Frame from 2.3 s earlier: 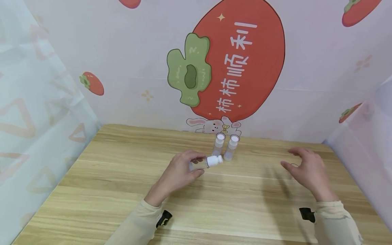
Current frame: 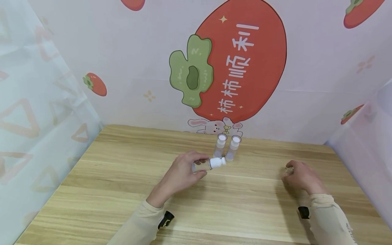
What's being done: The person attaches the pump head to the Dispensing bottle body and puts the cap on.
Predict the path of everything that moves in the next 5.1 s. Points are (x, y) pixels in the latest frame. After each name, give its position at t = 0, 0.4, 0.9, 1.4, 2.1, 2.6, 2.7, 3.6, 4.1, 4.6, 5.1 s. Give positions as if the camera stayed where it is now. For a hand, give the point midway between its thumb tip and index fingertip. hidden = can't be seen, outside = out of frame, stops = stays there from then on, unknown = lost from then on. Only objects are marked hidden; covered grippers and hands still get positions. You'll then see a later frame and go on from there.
clear plastic cap: (289, 171) (289, 171) (290, 171) (290, 169) (274, 164) (263, 162) (261, 162) (245, 162) (242, 164) (240, 163) (236, 164)
right hand: (284, 172) (285, 173) (287, 173) (285, 170) (262, 164) (251, 163) (249, 163) (237, 164) (234, 164) (232, 165) (229, 166)

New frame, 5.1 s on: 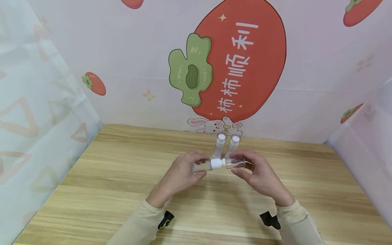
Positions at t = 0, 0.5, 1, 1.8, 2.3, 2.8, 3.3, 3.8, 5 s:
clear dispensing bottle with white pump: (209, 165) (211, 167) (213, 168) (215, 169) (216, 168) (216, 168) (216, 168) (217, 168) (207, 158)
clear plastic cap: (235, 163) (232, 165) (228, 167) (226, 168) (225, 168) (225, 168) (226, 168) (226, 168) (216, 155)
right hand: (228, 165) (224, 168) (221, 170) (219, 170) (220, 170) (219, 170) (219, 170) (219, 170) (224, 165)

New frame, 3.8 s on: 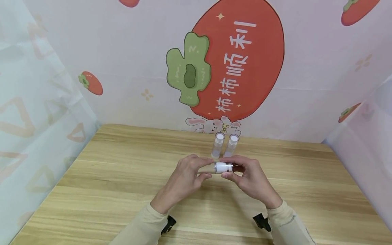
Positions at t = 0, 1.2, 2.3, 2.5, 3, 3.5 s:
clear dispensing bottle with white pump: (215, 168) (206, 158) (198, 143) (198, 143) (197, 144) hidden
clear plastic cap: (224, 167) (214, 155) (200, 138) (200, 139) (198, 139) hidden
left hand: (210, 170) (202, 161) (196, 147) stops
right hand: (218, 170) (222, 165) (225, 161) (224, 162) (226, 168) unknown

